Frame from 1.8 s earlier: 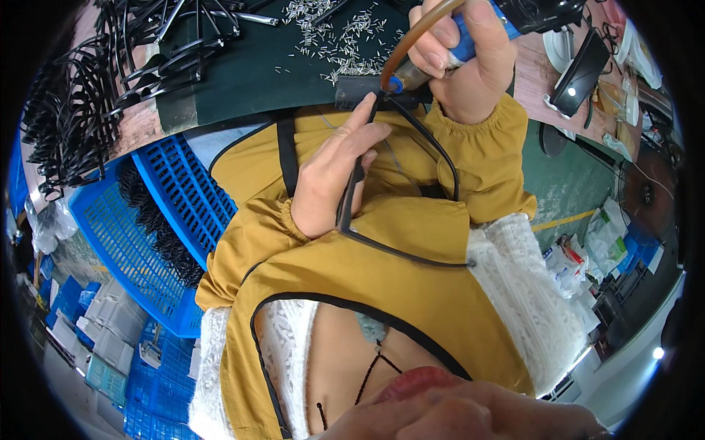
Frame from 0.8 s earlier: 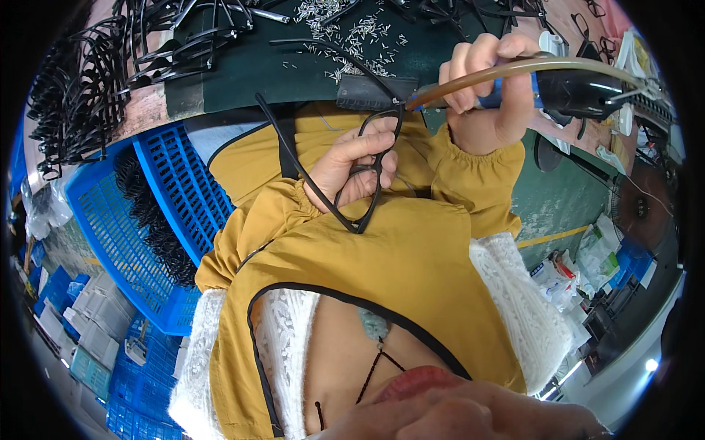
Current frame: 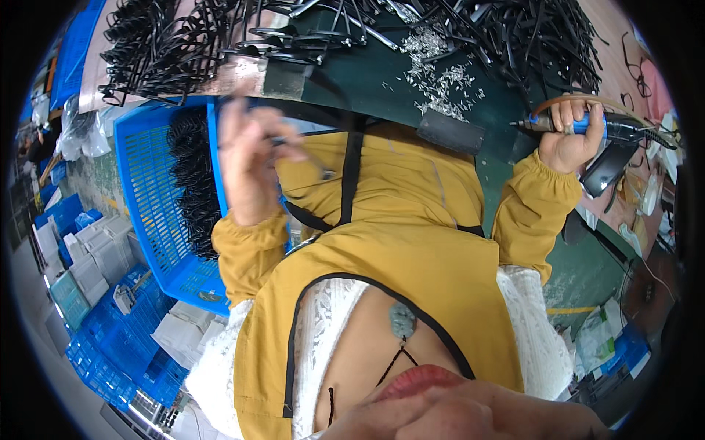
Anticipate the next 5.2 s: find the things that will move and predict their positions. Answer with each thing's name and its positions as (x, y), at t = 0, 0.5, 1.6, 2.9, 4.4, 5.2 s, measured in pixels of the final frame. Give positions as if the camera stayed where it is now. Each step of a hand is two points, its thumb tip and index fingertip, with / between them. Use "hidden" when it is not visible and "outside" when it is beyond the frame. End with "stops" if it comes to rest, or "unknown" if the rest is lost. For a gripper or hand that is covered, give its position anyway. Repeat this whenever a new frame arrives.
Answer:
black eyeglass frame: hidden hidden hidden (413, 92) (361, 83) (425, 178)
black temple arm: hidden hidden (605, 92) (532, 150) hidden (410, 241)
left hand: (253, 122)/(254, 91) (217, 37)/(166, 40) unknown
right hand: (603, 108)/(592, 100) (598, 112)/(588, 93) (605, 99)/(605, 78) (492, 131)/(496, 126) (409, 50)/(416, 36) (474, 121)/(475, 114)

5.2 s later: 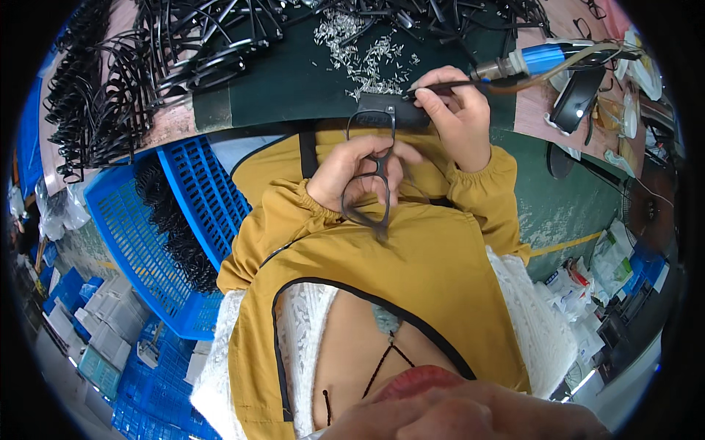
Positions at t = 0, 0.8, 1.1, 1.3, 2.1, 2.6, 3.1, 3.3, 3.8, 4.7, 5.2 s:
blue and black power screwdriver: (543, 58) (543, 58) (543, 58) (543, 58) (510, 49) (521, 87) (506, 83) (528, 64) (513, 56) (511, 100) (533, 54)
black eyeglass frame: (380, 165) (381, 168) (379, 164) (381, 165) (344, 133) (391, 172) (388, 173) (380, 176) (374, 172) (366, 165) (140, 204)
black temple arm: (382, 233) (419, 236) (367, 212) (373, 217) (306, 238) (298, 198) (301, 196) (292, 221) (416, 248) (417, 235) hidden
black temple arm: (452, 85) (420, 78) (402, 69) (407, 65) (253, 41) (352, 78) (352, 77) (332, 65) (453, 156) (432, 135) hidden
left hand: (387, 137)/(415, 158) (385, 135)/(409, 137) (384, 132)/(409, 136) (385, 133)/(410, 135) (333, 96)/(362, 95) (401, 131)/(415, 130) (398, 130)/(418, 133) (382, 125)/(414, 135) (386, 149)/(407, 134) (384, 138)/(391, 134) (159, 182)/(118, 186)
right hand: (416, 91)/(415, 84) (397, 98)/(400, 93) (389, 100)/(393, 90) (392, 107)/(394, 90) (549, 25)/outside (518, 72)/(510, 41) (485, 76)/(482, 69) (532, 32)/(522, 20) (501, 28)/(491, 10) (503, 121)/(483, 90) (524, 40)/(517, 27)

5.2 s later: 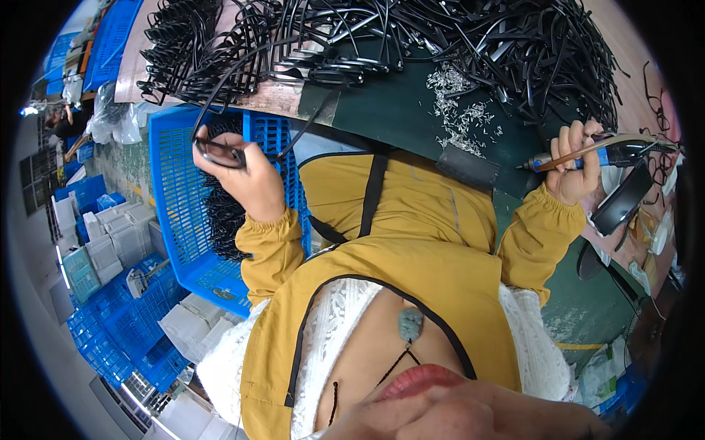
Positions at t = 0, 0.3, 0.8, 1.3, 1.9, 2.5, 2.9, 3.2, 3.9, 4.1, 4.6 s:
black eyeglass frame: (220, 152) (246, 96) hidden hidden hidden hidden hidden hidden hidden hidden hidden
stack of black eyeglasses: (328, 57) (328, 57) (316, 73) (249, 42) (217, 63) (237, 61) stops
black eyeglass frame: hidden hidden hidden hidden hidden hidden hidden hidden outside outside (330, 10)
black temple arm: hidden hidden hidden hidden hidden hidden hidden hidden (592, 99) (600, 130) (607, 217)
left hand: (246, 142)/(206, 127) (273, 91)/(220, 83) (372, 72)/(353, 81) outside (181, 83)/(163, 85) (196, 83)/(184, 78) (224, 31)/(192, 18) outside outside outside (303, 14)/(331, 7)
right hand: (591, 142)/(590, 128) (590, 145)/(589, 131) (593, 143)/(589, 131) (591, 138)/(587, 124) outside (229, 36)/(247, 26) (333, 76)/(324, 64) (569, 197)/(573, 190) (618, 117)/(623, 111) (618, 102)/(625, 97) (639, 250)/(639, 237)

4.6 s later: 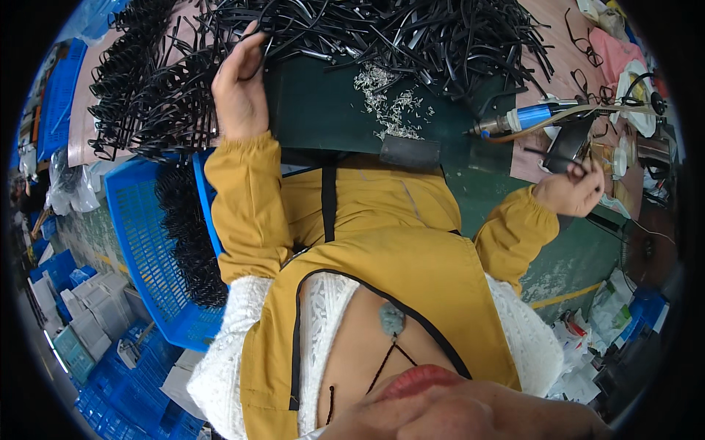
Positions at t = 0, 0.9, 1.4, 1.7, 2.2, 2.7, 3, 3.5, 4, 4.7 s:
black eyeglass frame: (256, 38) (354, 133) (367, 179) (370, 181) (341, 156) (313, 136) (344, 139) (391, 192) (394, 192) (373, 158)
black temple arm: (556, 157) (494, 141) (438, 125) (437, 125) (417, 135) (389, 171) (407, 203) (381, 255) (419, 264) (337, 247)
black temple arm: hidden hidden hidden hidden hidden hidden hidden (450, 137) (430, 119) (319, 58)
left hand: (232, 47)/(256, 35) (333, 116)/(344, 98) (393, 191)/(365, 159) (397, 187)/(370, 162) (363, 156)/(340, 130) (293, 111)/(324, 118) (333, 117)/(361, 124) (395, 165)/(416, 176) (400, 169)/(420, 177) (372, 127)/(390, 118)
right hand: (598, 175)/(594, 163) (473, 126)/(469, 121) (420, 125)/(417, 120) (414, 125)/(414, 120) (406, 142)/(399, 115) outside (420, 9)/outside (421, 143)/(426, 136) (412, 130)/(414, 126) (561, 88)/(536, 56)

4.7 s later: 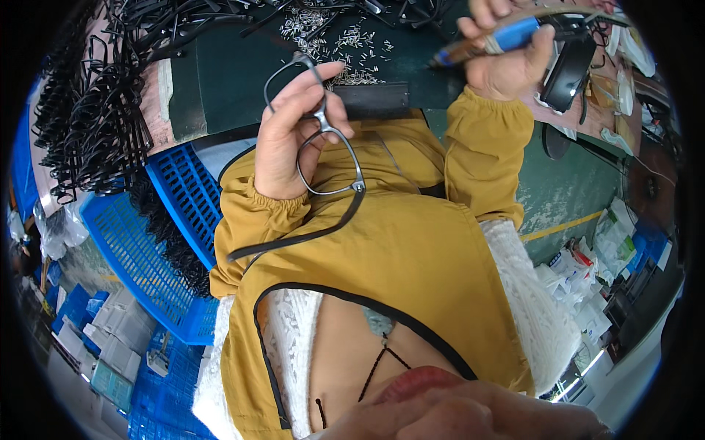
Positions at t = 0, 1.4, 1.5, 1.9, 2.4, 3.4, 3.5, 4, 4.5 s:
blue and black power screwdriver: (514, 33) (491, 28) (499, 32) (499, 32) (499, 32) (480, 75) (476, 72) (495, 27) (468, 38)
black eyeglass frame: (322, 121) (355, 169) (351, 172) (351, 172) (346, 171) (371, 168) (368, 168) (342, 162) (348, 170)
black temple arm: (300, 239) (264, 236) (280, 228) (319, 232) (295, 254) (277, 209) (276, 210) (264, 258) (396, 246)
black temple arm: (226, 21) (317, 52) (359, 68) (381, 58) (362, 66) (316, 77) (317, 77) (268, 57) (423, 143)
left hand: (311, 83)/(336, 67) (364, 130)/(384, 126) (362, 133)/(381, 129) (364, 137)/(381, 131) (357, 127)/(377, 123) (373, 120)/(394, 125) (375, 120)/(395, 126) (322, 99)/(380, 101) (354, 151)/(376, 135)
right hand: (559, 9)/outside (490, 46)/(476, 33) (431, 87)/(427, 83) (363, 75)/(365, 73) (388, 99)/(387, 84) (488, 81)/(460, 28) (472, 73)/(453, 48) outside (472, 3)/outside

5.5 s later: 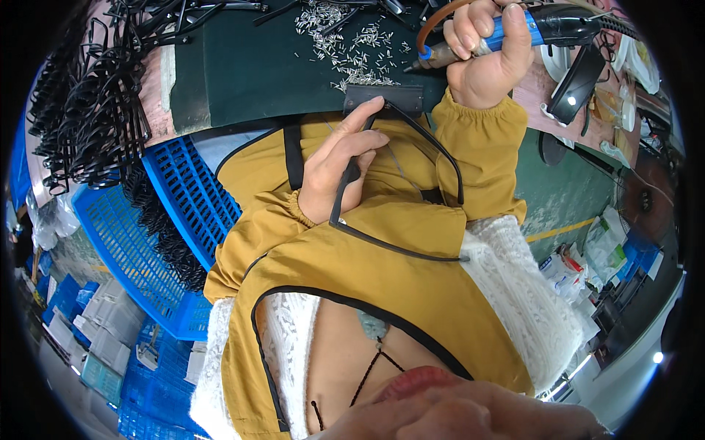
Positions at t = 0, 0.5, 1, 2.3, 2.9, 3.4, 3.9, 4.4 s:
blue and black power screwdriver: (512, 30) (490, 35) (461, 26) (470, 18) (520, 6) (566, 41) stops
black eyeglass frame: (350, 169) (349, 170) (346, 171) (346, 169) (214, 83) stops
black temple arm: hidden hidden hidden hidden hidden hidden outside (513, 27)
left hand: (358, 146)/(379, 136) (364, 143)/(377, 135) (364, 142)/(372, 136) (369, 141)/(375, 137) (93, 138)/(90, 123) (198, 60)/(179, 30) unknown
right hand: outside (497, 7)/outside outside/(440, 2) (468, 17)/(437, 18) outside outside outside (575, 32)/(573, 27)

